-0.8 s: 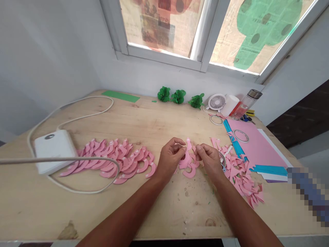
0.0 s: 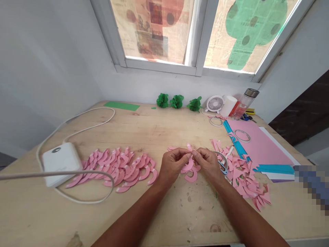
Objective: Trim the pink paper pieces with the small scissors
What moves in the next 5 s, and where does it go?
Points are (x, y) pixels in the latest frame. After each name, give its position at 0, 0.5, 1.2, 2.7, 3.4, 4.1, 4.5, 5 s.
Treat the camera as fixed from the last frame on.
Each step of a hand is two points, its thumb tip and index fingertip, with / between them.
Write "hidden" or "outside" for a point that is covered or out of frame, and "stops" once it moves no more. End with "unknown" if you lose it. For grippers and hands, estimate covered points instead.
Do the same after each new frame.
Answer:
right hand: (193, 153)/(195, 163) (191, 153)/(195, 164) (195, 151)/(192, 162) (193, 154)/(194, 161) (194, 153)/(195, 157) (193, 153)/(193, 159) stops

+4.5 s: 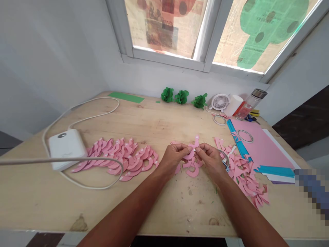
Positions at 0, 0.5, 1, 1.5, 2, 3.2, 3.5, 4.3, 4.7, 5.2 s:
left hand: (192, 147)/(193, 153) (193, 147)/(193, 153) (196, 149)/(194, 153) (198, 155)/(195, 157) (198, 153)/(194, 156) (198, 154)/(193, 156) (198, 155)/(194, 156) (196, 154)/(194, 157) stops

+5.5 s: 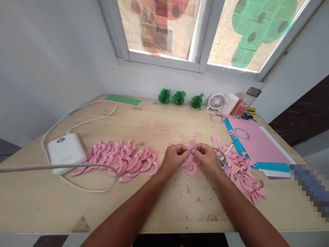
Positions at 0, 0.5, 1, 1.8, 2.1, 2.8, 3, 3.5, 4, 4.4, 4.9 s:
small scissors: (222, 163) hidden hidden hidden hidden (211, 154) stops
right hand: (191, 150)/(192, 153) (194, 149)/(193, 152) (192, 151)/(193, 154) (194, 149)/(195, 154) (204, 142)/(202, 146) (214, 147)/(211, 147) (214, 148)/(211, 149) stops

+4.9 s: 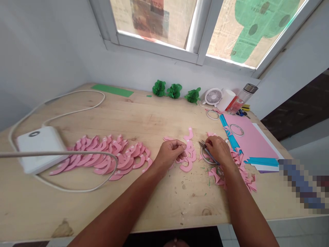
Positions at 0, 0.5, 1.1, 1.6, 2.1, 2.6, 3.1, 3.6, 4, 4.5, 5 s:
curved pink paper piece: (190, 135) (190, 135) (191, 135) (190, 135) (190, 136) (195, 141) (193, 142) (187, 134) (186, 133) (184, 130) (183, 129)
small scissors: (206, 149) (206, 148) (207, 149) (206, 149) (207, 149) (206, 151) (207, 151) (211, 158) hidden hidden hidden
left hand: (187, 148)/(186, 150) (188, 148)/(187, 150) (188, 148)/(186, 150) (188, 148)/(186, 150) (188, 148)/(186, 150) (194, 152)/(192, 154) (195, 149)/(192, 152) (189, 145)/(186, 147) (188, 144)/(186, 146) (186, 142)/(185, 144) (183, 144)/(183, 144)
right hand: (208, 143)/(207, 145) (208, 144)/(206, 144) (209, 145)/(207, 145) (209, 144)/(207, 145) (209, 143)/(208, 145) (208, 144)/(207, 145) (209, 141)/(208, 143) (201, 142)/(201, 144) (203, 140)/(202, 143) (193, 143)/(192, 144) (191, 145)/(192, 145)

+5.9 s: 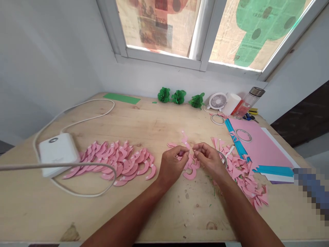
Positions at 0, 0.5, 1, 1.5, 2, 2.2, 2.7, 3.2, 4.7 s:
curved pink paper piece: (185, 139) (186, 141) (185, 141) (185, 141) (186, 141) (187, 140) (185, 141) (188, 139) (198, 140)
left hand: (189, 154)/(191, 154) (191, 154)/(193, 155) (190, 154)/(193, 155) (190, 154)/(193, 154) (189, 155)/(193, 156) (190, 155)/(193, 155) (189, 154)/(191, 148) (188, 154)/(184, 139) (189, 156)/(192, 159)
right hand: (194, 152)/(193, 150) (192, 154)/(193, 154) (192, 154)/(193, 155) (193, 153)/(193, 153) (193, 154)/(193, 154) (193, 155)/(193, 155) stops

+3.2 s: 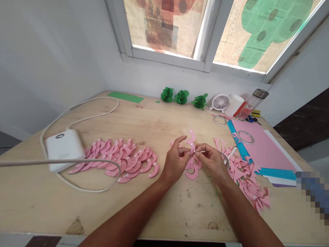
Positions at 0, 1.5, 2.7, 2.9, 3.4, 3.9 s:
curved pink paper piece: (192, 139) (201, 140) stops
left hand: (191, 153)/(187, 138) (191, 155)/(194, 158) stops

